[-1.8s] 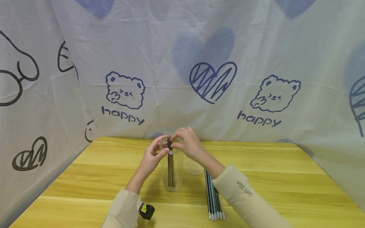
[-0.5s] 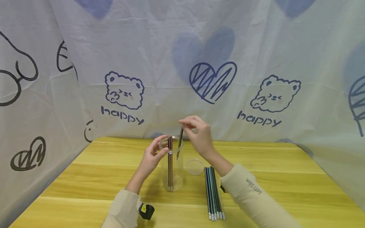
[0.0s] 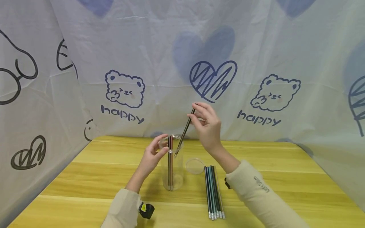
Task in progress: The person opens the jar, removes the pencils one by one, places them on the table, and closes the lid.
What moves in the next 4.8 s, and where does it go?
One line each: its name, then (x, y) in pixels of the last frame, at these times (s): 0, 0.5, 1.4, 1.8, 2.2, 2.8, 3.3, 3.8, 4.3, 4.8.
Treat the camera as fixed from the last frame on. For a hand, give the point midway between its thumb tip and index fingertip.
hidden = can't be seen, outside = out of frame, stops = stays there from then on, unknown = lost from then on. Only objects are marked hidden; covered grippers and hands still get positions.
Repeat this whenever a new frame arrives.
black striped pencil: (186, 129) (197, 115) (213, 136) (218, 145) (220, 161) (221, 178) (222, 186) (221, 191) stops
right hand: (189, 110) (205, 99) (215, 113) (216, 123) (216, 135) (215, 152) (215, 161) (214, 167) stops

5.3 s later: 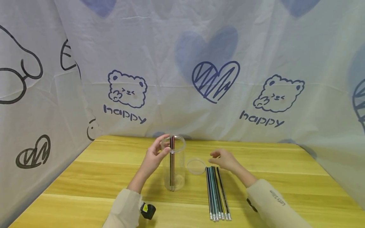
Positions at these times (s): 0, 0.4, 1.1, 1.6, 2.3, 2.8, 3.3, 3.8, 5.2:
red striped pencil: (173, 163) (173, 163) (173, 163) (173, 163) (173, 163) (173, 163) (174, 164) (176, 161) (199, 120)
right hand: (207, 155) (196, 142) (178, 137) (174, 139) (175, 139) (174, 139) (173, 141) (174, 138) (206, 103)

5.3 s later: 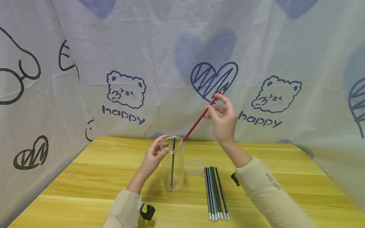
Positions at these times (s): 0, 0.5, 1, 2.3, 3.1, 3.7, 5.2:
red striped pencil: (201, 118) (216, 128) (221, 150) (226, 181) (226, 193) (224, 194) (227, 205)
right hand: (208, 101) (218, 107) (218, 126) (218, 155) (219, 170) (217, 173) (182, 134)

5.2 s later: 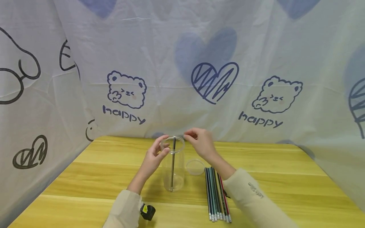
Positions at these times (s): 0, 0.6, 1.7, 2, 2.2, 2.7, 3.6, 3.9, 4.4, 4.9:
dark blue striped pencil: (173, 164) (173, 164) (172, 165) (172, 165) (173, 165) (172, 157) (196, 127) (201, 124) (214, 134) (223, 150)
right hand: (183, 135) (173, 139) (172, 142) (173, 143) (172, 142) (175, 135) (209, 106) (216, 104) (224, 109) (227, 122)

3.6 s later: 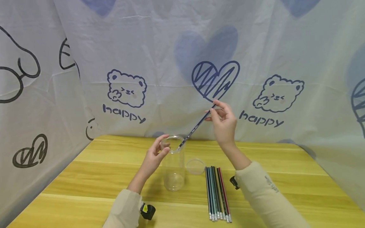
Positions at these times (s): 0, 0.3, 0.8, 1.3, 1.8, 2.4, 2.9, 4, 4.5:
dark blue striped pencil: (197, 126) (202, 123) (214, 133) (224, 149) (229, 166) (229, 180) (229, 186) (227, 192) (227, 193)
right hand: (210, 105) (216, 103) (225, 108) (228, 121) (226, 140) (222, 155) (222, 161) (218, 167) (219, 169)

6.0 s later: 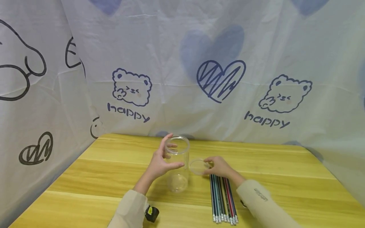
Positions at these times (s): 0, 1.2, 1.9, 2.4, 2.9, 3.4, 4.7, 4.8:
round translucent lid: (199, 167) (197, 167) (200, 156) (205, 151) (208, 150) (211, 147) (202, 144) (200, 144)
left hand: (177, 146) (177, 146) (177, 145) (179, 150) (179, 154) (179, 156) (187, 158) (187, 158)
right hand: (201, 164) (199, 168) (203, 162) (207, 157) (208, 146) (209, 144) (197, 141) (195, 142)

